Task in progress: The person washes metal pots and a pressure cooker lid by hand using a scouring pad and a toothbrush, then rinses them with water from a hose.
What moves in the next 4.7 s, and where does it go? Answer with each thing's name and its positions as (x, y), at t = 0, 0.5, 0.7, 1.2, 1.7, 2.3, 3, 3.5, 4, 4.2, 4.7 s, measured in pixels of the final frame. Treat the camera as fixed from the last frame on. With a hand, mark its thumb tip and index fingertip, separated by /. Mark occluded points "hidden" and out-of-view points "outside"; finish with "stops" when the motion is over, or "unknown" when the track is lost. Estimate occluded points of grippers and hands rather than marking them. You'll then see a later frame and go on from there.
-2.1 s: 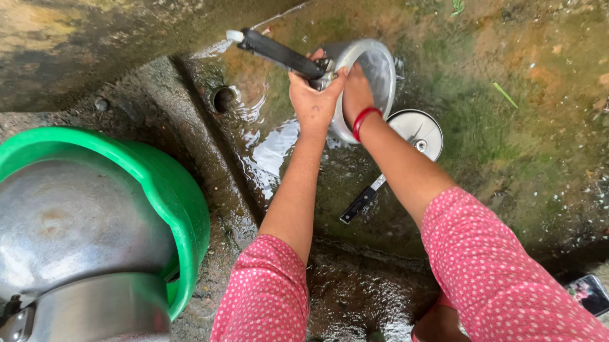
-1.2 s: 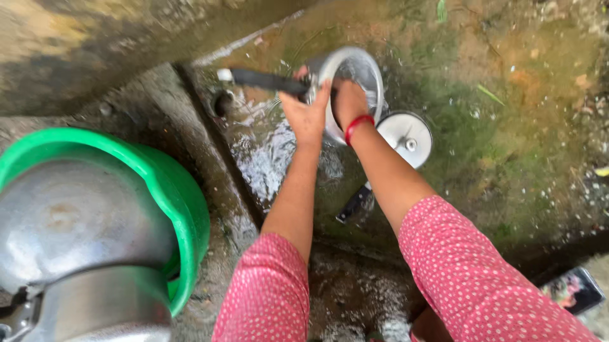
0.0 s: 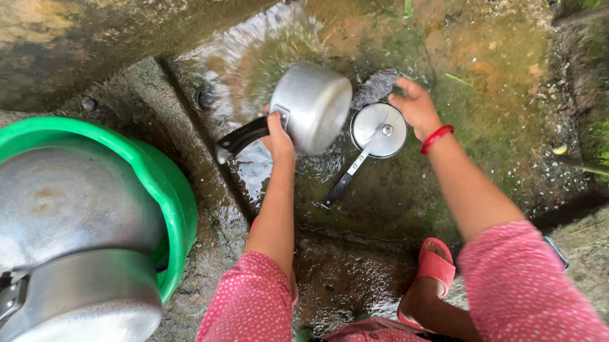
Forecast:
small aluminium pressure cooker with black handle: (309, 107) (403, 132) (449, 163) (482, 200) (479, 198) (479, 208) (295, 162) (376, 196) (331, 190) (330, 192) (339, 184)
multicoloured scrubbing cloth: (541, 258) (541, 258) (541, 258) (553, 269) (561, 268) (598, 257) (491, 243) (437, 213) (335, 211) (324, 218) hidden
left hand: (274, 110)/(275, 105) (349, 123)/(372, 119) (407, 139)/(399, 146) (471, 224)/(484, 198) (464, 202)/(461, 162) (480, 200)/(486, 181) (272, 165)/(263, 157) (353, 189)/(350, 178) (316, 167)/(299, 163) (317, 165)/(306, 161) (344, 167)/(335, 156)
right hand: (391, 97)/(398, 80) (520, 181)/(518, 168) (532, 218)/(534, 207) (525, 267)/(527, 258) (526, 260)/(536, 252) (574, 253)/(554, 232) (476, 196)/(455, 188) (433, 166)/(423, 157) (332, 196)/(328, 188) (316, 214)/(312, 206) (323, 188)/(324, 179)

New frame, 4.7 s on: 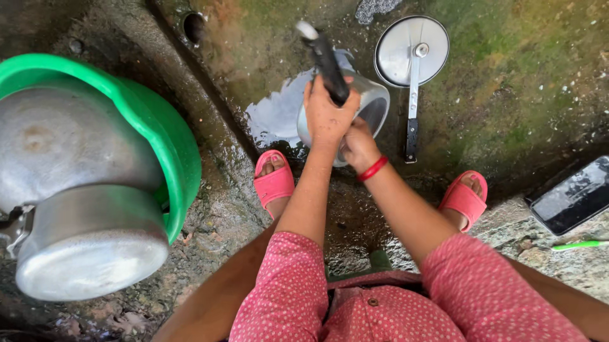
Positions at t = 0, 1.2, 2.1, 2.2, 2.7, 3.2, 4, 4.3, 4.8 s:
small aluminium pressure cooker with black handle: (348, 114) (340, 113) (343, 118) (345, 115) (352, 130) stops
left hand: (354, 93)/(343, 82) (320, 81)/(309, 74) (341, 87)/(329, 77) (341, 85)/(332, 75) (364, 86)/(337, 75) (364, 86)/(334, 75) (362, 85)/(336, 78) (359, 83)/(335, 78) (374, 84)/(350, 75)
right hand: (334, 123)/(334, 113) (334, 128)/(326, 112) (359, 112)/(353, 101) (352, 125)/(345, 114) (361, 111)/(372, 108) (375, 98)/(371, 113) (374, 101)/(380, 117) (367, 130)/(366, 120) (367, 104)/(350, 103)

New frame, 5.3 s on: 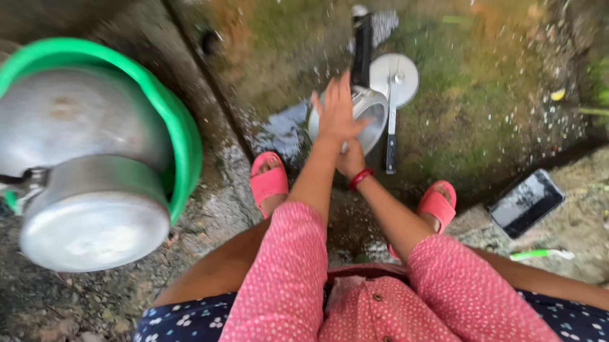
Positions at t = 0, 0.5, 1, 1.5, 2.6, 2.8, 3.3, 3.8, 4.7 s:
small aluminium pressure cooker with black handle: (352, 119) (344, 121) (336, 94) (337, 101) (336, 100) (337, 98) stops
left hand: (361, 112)/(348, 77) (317, 116)/(314, 81) (323, 87)/(292, 74) (354, 88)/(330, 63) (347, 89)/(327, 68) (352, 90)/(331, 68) (350, 87)/(330, 67) (353, 87)/(334, 66) (353, 88)/(337, 65)
right hand: (322, 148)/(331, 130) (317, 168)/(326, 142) (315, 125)/(321, 103) (332, 133)/(324, 129) (338, 112)/(335, 102) (311, 105)/(306, 94) (324, 101)/(315, 103) (315, 106)/(311, 102) (315, 107)/(310, 105)

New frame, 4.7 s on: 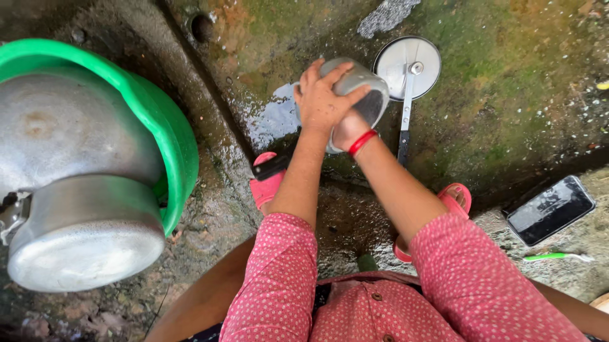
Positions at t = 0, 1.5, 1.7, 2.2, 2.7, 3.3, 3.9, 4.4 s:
small aluminium pressure cooker with black handle: (350, 101) (370, 110) (359, 115) (354, 127) (365, 119) (358, 104) (346, 103) (347, 99)
multicoloured scrubbing cloth: hidden (355, 141) (372, 118) (388, 129) (402, 140) (389, 95) (386, 75) (358, 94)
left hand: (367, 94)/(350, 66) (343, 83)/(334, 86) (326, 92)/(320, 94) (326, 114)/(322, 116) (366, 128)/(347, 113) (373, 123)/(341, 92) (317, 115)/(310, 103) (335, 105)/(323, 94)
right hand: (323, 108)/(319, 104) (357, 151)/(357, 142) (377, 128)/(378, 109) (396, 112)/(383, 115) (418, 120)/(412, 110) (389, 92)/(400, 67) (386, 59)/(383, 45) (359, 97)/(351, 71)

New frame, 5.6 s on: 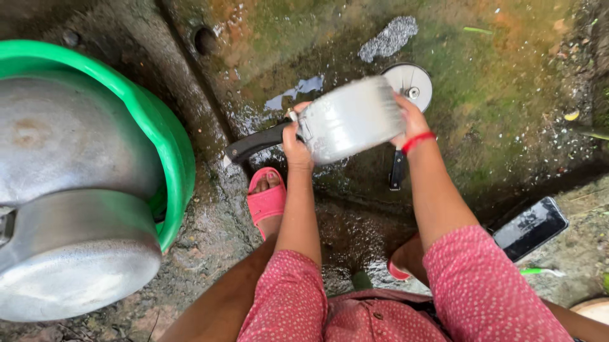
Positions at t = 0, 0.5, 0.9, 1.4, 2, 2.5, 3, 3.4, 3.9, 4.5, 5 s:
small aluminium pressure cooker with black handle: (350, 120) (342, 97) (342, 130) (328, 130) (336, 129) (348, 121) (348, 112) (344, 120) (349, 120) (347, 115) (344, 117)
multicoloured scrubbing cloth: hidden (368, 140) (380, 101) (365, 107) (388, 118) (410, 129) (394, 153) (404, 174) (399, 165) (378, 157) (391, 129)
left hand: (294, 120)/(307, 106) (344, 97)/(349, 90) (346, 109)/(367, 114) (330, 111)/(358, 117) (366, 133)/(354, 136) (377, 130)/(375, 117) (366, 123)/(327, 108) (362, 120)/(328, 102) (365, 117)/(331, 98) (363, 116)/(335, 95) (347, 113)/(317, 102)
right hand: (395, 95)/(383, 92) (381, 119)/(383, 111) (369, 81)/(393, 58) (346, 106)/(380, 75) (370, 89)/(387, 78) (462, 114)/(456, 114) (446, 126)/(453, 122) (429, 140)/(450, 147) (401, 137)/(413, 142) (363, 144)/(367, 141) (428, 108)/(434, 93)

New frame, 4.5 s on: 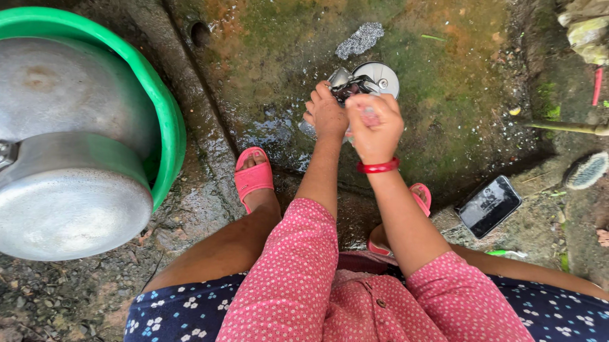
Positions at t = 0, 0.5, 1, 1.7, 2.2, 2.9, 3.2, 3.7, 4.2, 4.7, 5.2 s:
small aluminium pressure cooker with black handle: (338, 103) (336, 101) (317, 123) (309, 111) (313, 103) (326, 115) (314, 113) (321, 110) stops
multicoloured scrubbing cloth: (365, 118) (377, 107) (329, 93) (328, 98) (309, 108) (341, 100) (323, 132) (324, 127) (325, 122) (326, 118) hidden
left hand: (352, 103)/(328, 84) (338, 96)/(312, 88) (298, 118)/(293, 112) (277, 112)/(281, 115) (291, 108)/(287, 109) (332, 123)/(328, 106) (304, 106)/(278, 90) (314, 96)/(293, 79) (315, 98)/(292, 84) (322, 99)/(298, 85) (325, 101)/(301, 81)
right hand: (353, 107)/(356, 103) (407, 84)/(412, 74) (333, 82)/(337, 79) (318, 98)/(333, 91) (307, 113)/(312, 98) (337, 100)/(342, 93) (312, 133)/(318, 122) (311, 139)/(306, 124) (322, 113)/(335, 81) (314, 137)/(311, 132) (304, 135)/(296, 135)

